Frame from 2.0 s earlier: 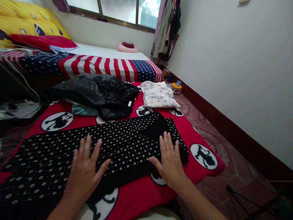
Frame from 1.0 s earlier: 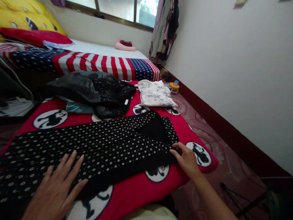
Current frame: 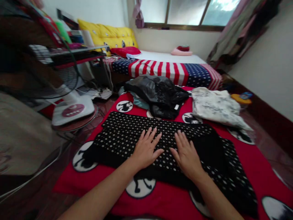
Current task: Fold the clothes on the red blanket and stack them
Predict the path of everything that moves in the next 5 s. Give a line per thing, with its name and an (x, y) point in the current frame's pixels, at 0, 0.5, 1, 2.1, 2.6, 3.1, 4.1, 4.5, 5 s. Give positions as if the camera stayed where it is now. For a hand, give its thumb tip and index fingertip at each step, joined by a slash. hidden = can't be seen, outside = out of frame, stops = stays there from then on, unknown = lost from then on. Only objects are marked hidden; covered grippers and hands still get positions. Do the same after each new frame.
black polka-dot garment: (163, 150) (161, 144) (159, 144) (160, 145) (159, 145) stops
left hand: (162, 151)/(162, 135) (105, 131)/(102, 125) (103, 135)/(100, 134) (109, 156)/(115, 149) (98, 135)/(97, 129) (101, 138)/(102, 131) (122, 137)/(116, 125) (126, 124)/(122, 117) (137, 125)/(134, 113)
right hand: (171, 146)/(174, 132) (173, 151)/(171, 142) (156, 166)/(155, 156) (157, 164)/(154, 158) (158, 168)/(156, 166) (158, 167)/(153, 158) (153, 155)/(155, 138) stops

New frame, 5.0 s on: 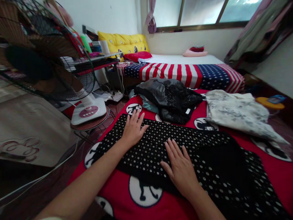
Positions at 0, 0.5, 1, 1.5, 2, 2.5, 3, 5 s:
left hand: (146, 127)/(144, 115) (162, 144)/(165, 131) (162, 157)/(162, 138) (136, 147)/(136, 134) (157, 132)/(156, 124) (150, 130)/(147, 119) (150, 129)/(148, 119) (162, 152)/(169, 147)
right hand: (162, 160)/(164, 144) (176, 156)/(178, 140) (170, 166)/(171, 147) (161, 177)/(159, 156) (199, 142)/(201, 130) (209, 136)/(218, 127) (205, 134)/(210, 126) outside

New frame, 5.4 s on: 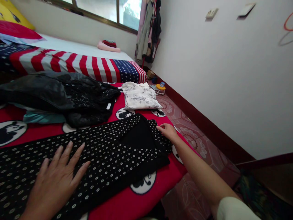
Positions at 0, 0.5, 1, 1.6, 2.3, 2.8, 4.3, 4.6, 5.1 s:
black polka-dot garment: (87, 164) (86, 164) (85, 166) (75, 174) (99, 160) (82, 168) hidden (127, 150) (131, 152)
right hand: (157, 128)/(159, 130) (152, 119)/(152, 115) (154, 126)/(152, 122) (150, 128)/(147, 123) (77, 192)/(63, 187) (48, 211)/(55, 172) unknown

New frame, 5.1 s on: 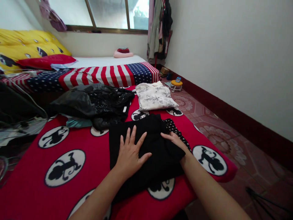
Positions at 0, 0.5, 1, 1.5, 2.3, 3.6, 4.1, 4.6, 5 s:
black polka-dot garment: (147, 154) (149, 151) (147, 150) (146, 150) (148, 154) (145, 155) (119, 158) (89, 173) (90, 181)
left hand: (148, 152)/(147, 133) (156, 159)/(154, 138) (160, 161)/(155, 140) (160, 162)/(155, 140) (132, 136)/(131, 125) (107, 158)/(119, 150) (67, 169)/(78, 157) unknown
right hand: (160, 133)/(160, 130) (158, 113)/(158, 114) (161, 116)/(165, 117) (178, 151)/(188, 154) (150, 125)/(155, 116) (106, 151)/(128, 134) (118, 124)/(123, 122) (126, 134)/(130, 135) (127, 146)/(127, 144)

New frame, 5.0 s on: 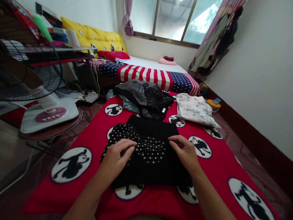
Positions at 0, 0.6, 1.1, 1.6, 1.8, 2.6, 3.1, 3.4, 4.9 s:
left hand: (134, 147)/(137, 146) (131, 143)/(135, 132) (142, 120)/(142, 121) (142, 116)/(141, 118) (147, 125)/(148, 127) (129, 127)/(132, 120) (128, 158)/(126, 155) (124, 161)/(126, 156) (125, 117)/(125, 116)
right hand: (172, 141)/(170, 139) (163, 133)/(163, 136) (165, 130)/(166, 129) (161, 124)/(162, 128) (165, 123)/(163, 122) (165, 130)/(168, 122) (155, 148)/(150, 147) (139, 145)/(136, 143) (180, 149)/(171, 141)

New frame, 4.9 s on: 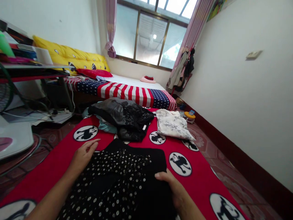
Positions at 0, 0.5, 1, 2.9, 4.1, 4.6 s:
black polka-dot garment: (124, 183) (158, 136) (180, 106) (168, 127) stops
left hand: (99, 142)/(100, 139) (111, 147)/(112, 144) (109, 147)/(110, 145) (110, 147)/(113, 146) stops

